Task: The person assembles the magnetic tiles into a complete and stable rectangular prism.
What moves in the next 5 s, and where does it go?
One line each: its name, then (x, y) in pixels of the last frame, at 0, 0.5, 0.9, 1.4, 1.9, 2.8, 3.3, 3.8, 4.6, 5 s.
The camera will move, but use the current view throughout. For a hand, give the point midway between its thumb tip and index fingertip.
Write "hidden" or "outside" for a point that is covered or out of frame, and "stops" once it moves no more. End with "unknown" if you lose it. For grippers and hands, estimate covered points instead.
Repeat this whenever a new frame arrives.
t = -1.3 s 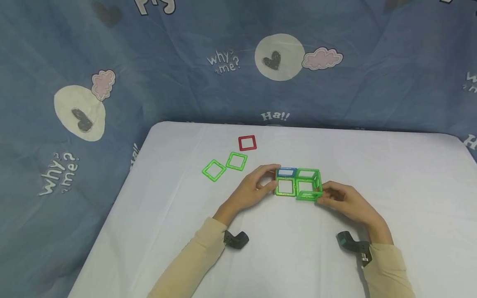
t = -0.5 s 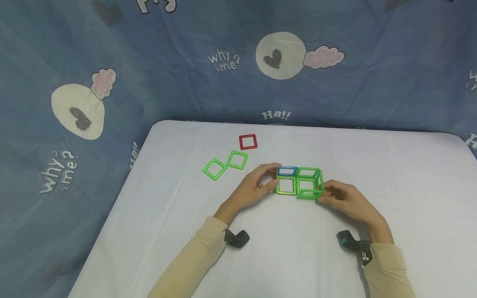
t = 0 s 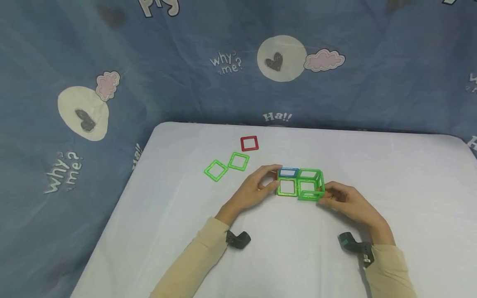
red and green square magnetic tile: (250, 143) (250, 143) (250, 143) (250, 143) (251, 143) (251, 143) (255, 143) (258, 147) (265, 151) (264, 155)
left hand: (273, 174) (266, 168) (254, 148) (246, 141) (244, 142) (245, 141) (248, 145) (248, 149) (250, 150) (247, 155)

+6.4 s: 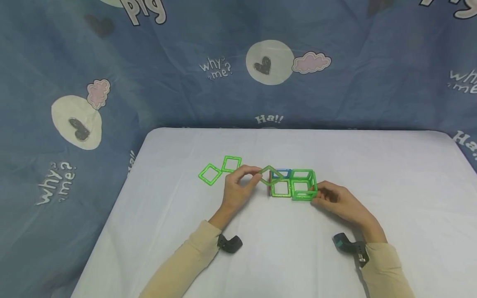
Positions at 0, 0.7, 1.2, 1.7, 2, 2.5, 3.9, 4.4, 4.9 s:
red and green square magnetic tile: (271, 175) (277, 184) (280, 188) (281, 189) (281, 190) stops
left hand: (254, 173) (263, 181) (265, 185) (267, 188) stops

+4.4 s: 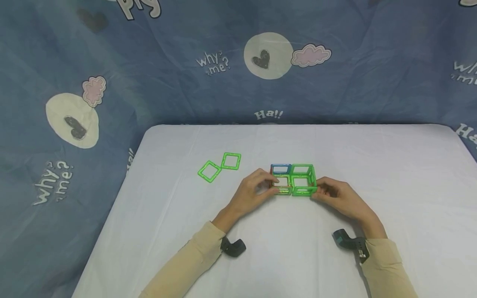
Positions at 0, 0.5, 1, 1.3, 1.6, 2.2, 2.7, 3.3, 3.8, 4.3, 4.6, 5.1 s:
green square magnetic tile: (231, 161) (231, 161) (231, 161) (231, 161) (231, 161) (231, 161) (231, 161) (231, 161) (231, 161) (232, 162) (234, 160) (240, 155)
left hand: (271, 186) (269, 186) (271, 188) (271, 187) (270, 186) (270, 186) (260, 171) (242, 161) (230, 157) (231, 160) (232, 161) (238, 160)

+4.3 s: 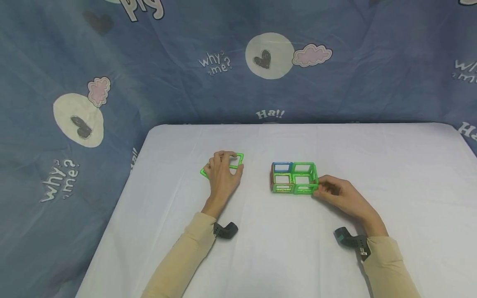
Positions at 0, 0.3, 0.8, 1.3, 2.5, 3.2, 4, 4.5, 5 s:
green square magnetic tile: (234, 161) (236, 159) (241, 153) (252, 155) (278, 158) (291, 163) (302, 169) (306, 171) (307, 173)
left hand: (232, 159) (233, 160) (240, 159) (247, 161) (270, 168) (282, 172) (291, 178) (295, 180) (296, 181)

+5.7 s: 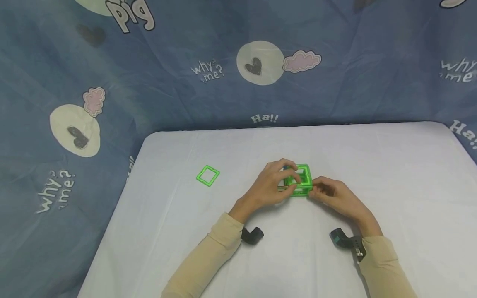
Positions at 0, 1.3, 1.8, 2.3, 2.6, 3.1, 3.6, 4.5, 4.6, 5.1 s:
green square magnetic tile: (208, 175) (208, 175) (208, 175) (208, 175) (207, 175) (207, 175) (207, 173) (217, 166) (220, 166) (223, 165)
left hand: (290, 184) (260, 169) (224, 165) (202, 166) (202, 168) (204, 169) (205, 169) (216, 165) (220, 164) (223, 165)

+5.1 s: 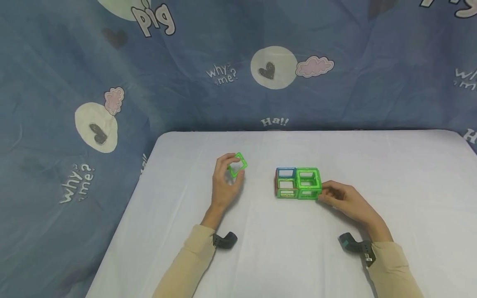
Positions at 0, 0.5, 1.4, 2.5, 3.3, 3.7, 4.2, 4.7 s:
green square magnetic tile: (236, 165) (251, 163) (273, 167) (285, 175) stops
left hand: (234, 166) (249, 164) (272, 170) (284, 181) stops

